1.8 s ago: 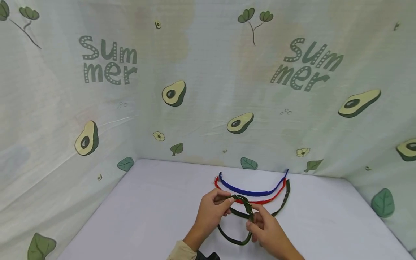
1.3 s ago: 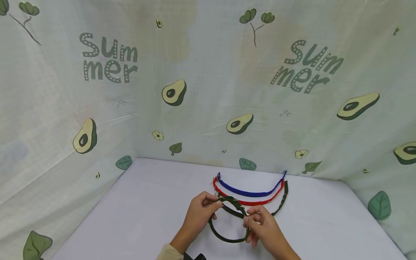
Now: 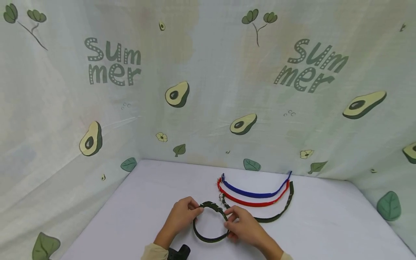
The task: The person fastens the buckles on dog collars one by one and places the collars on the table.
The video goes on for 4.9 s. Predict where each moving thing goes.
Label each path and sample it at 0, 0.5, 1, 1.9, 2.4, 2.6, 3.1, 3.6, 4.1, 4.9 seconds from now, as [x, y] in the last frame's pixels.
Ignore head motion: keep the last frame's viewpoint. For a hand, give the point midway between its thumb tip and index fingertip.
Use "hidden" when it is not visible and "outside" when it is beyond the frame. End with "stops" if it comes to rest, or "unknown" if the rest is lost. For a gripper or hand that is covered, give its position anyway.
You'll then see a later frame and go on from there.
dark green dog collar: [211, 222] [203, 220] [198, 221] [196, 224] stops
left hand: [201, 212] [193, 213] [188, 213] [184, 217] [181, 213] [181, 208] [200, 208] [218, 210] [233, 212] [239, 214]
right hand: [224, 223] [216, 222] [212, 222] [210, 224] [211, 223] [213, 221] [228, 214] [256, 204] [285, 202] [288, 204]

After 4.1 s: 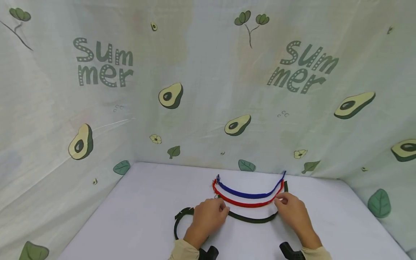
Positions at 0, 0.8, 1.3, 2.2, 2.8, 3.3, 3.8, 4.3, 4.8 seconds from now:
dark green dog collar: [256, 217] [257, 218] [257, 218] [256, 213] [257, 212] [252, 215] [248, 219] [243, 221] [240, 221]
left hand: [228, 214] [234, 216] [234, 217] [234, 214] [234, 203] [228, 193] [228, 196] [226, 191] [227, 191]
right hand: [279, 202] [283, 204] [282, 207] [288, 206] [292, 198] [279, 197] [270, 198] [260, 198] [255, 199]

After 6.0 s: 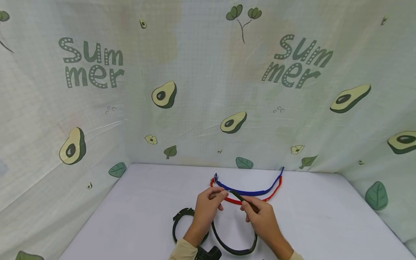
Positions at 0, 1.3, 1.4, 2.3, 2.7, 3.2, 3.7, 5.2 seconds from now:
dark green dog collar: [235, 222] [237, 222] [237, 223] [246, 222] [246, 220] [244, 217] [245, 220] [242, 221]
left hand: [227, 193] [231, 193] [231, 193] [238, 195] [239, 195] [234, 191] [245, 199] [241, 197]
right hand: [243, 204] [241, 200] [241, 201] [240, 200] [240, 201] [241, 202] [245, 199] [251, 193]

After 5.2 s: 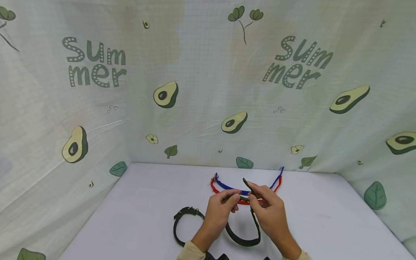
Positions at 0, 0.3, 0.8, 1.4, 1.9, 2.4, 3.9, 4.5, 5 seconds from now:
left hand: [242, 196] [241, 195] [242, 195] [241, 194] [240, 192] [244, 195] [236, 190] [250, 201] [250, 200]
right hand: [251, 192] [252, 194] [252, 197] [249, 197] [250, 196] [243, 199] [247, 198] [251, 193] [251, 193]

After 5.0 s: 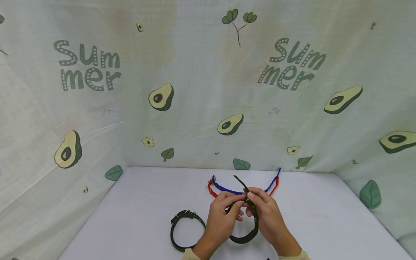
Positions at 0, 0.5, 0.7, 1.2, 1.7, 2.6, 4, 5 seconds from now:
dark green dog collar: [242, 219] [241, 218] [241, 218] [241, 219] [239, 221] [245, 213] [234, 214] [232, 216]

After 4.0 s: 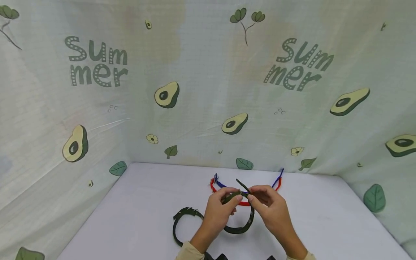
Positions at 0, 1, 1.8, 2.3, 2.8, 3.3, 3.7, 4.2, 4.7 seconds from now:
dark green dog collar: [237, 212] [235, 215] [234, 216] [236, 214] [237, 214] [240, 217] [240, 221] [238, 225] [237, 228]
left hand: [244, 196] [244, 198] [244, 198] [241, 195] [237, 195] [238, 201] [237, 202] [235, 206] [232, 209]
right hand: [251, 195] [252, 194] [250, 200] [245, 199] [246, 199] [246, 201] [246, 203] [244, 209] [244, 212]

